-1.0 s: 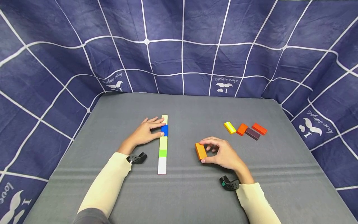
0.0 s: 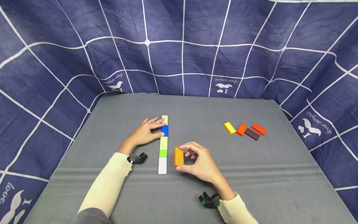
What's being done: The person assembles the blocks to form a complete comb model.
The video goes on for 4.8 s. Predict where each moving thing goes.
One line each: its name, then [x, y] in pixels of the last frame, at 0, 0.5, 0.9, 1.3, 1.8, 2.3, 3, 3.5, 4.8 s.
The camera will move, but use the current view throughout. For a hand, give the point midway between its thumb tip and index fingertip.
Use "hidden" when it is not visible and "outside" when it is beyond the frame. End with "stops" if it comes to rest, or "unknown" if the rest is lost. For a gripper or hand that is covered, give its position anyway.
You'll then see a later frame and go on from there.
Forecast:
light orange block: [179, 157] [168, 170] [165, 177] [163, 179] [163, 184] stops
right hand: [175, 161] [163, 175] [159, 182] [157, 185] [156, 190] [156, 191] [157, 194] [160, 184] [215, 115]

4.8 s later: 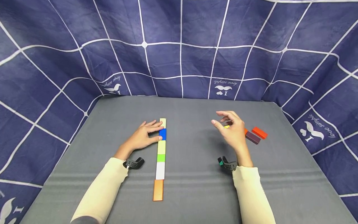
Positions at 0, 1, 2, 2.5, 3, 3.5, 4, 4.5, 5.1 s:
bright yellow block: [227, 127] [230, 130] [229, 129] [226, 126] [211, 122] [197, 118] [182, 118] [174, 119] [172, 121]
right hand: [214, 118] [231, 130] [230, 132] [228, 129] [213, 125] [197, 120] [182, 119] [173, 121] [172, 122]

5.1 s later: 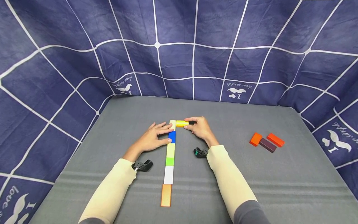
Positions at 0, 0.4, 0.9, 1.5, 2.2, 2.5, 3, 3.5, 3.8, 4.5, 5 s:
right hand: [182, 124] [181, 125] [184, 124] [200, 125] [231, 131] [241, 136] [263, 139] [271, 144] [272, 145] [272, 148] [273, 148]

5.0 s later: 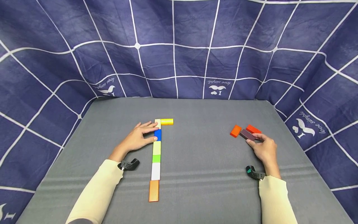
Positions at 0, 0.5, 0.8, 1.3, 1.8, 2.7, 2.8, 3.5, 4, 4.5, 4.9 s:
dark purple block: [248, 135] [246, 132] [234, 127] [208, 123] [190, 122] [170, 127] [169, 128] [167, 133] stops
right hand: [251, 139] [248, 135] [237, 130] [210, 126] [191, 125] [172, 129] [171, 131] [168, 135] stops

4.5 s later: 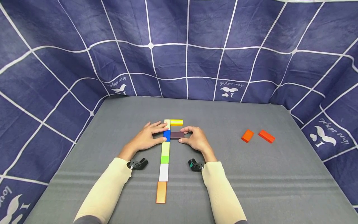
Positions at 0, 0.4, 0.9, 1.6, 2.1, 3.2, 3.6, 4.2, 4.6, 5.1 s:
right hand: [177, 137] [178, 136] [191, 130] [244, 127] [268, 129] [272, 139] [272, 140] [274, 139] [275, 139] [272, 136]

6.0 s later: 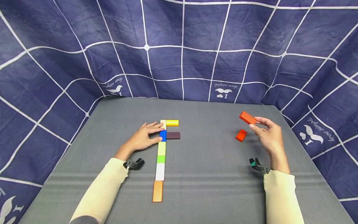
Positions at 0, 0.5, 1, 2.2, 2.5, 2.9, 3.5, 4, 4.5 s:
long red block: [248, 118] [224, 116] [206, 120] [175, 139] [173, 144] [173, 147] stops
right hand: [252, 122] [227, 119] [209, 123] [177, 142] [175, 147] [175, 149] [174, 151] [175, 151] [176, 146]

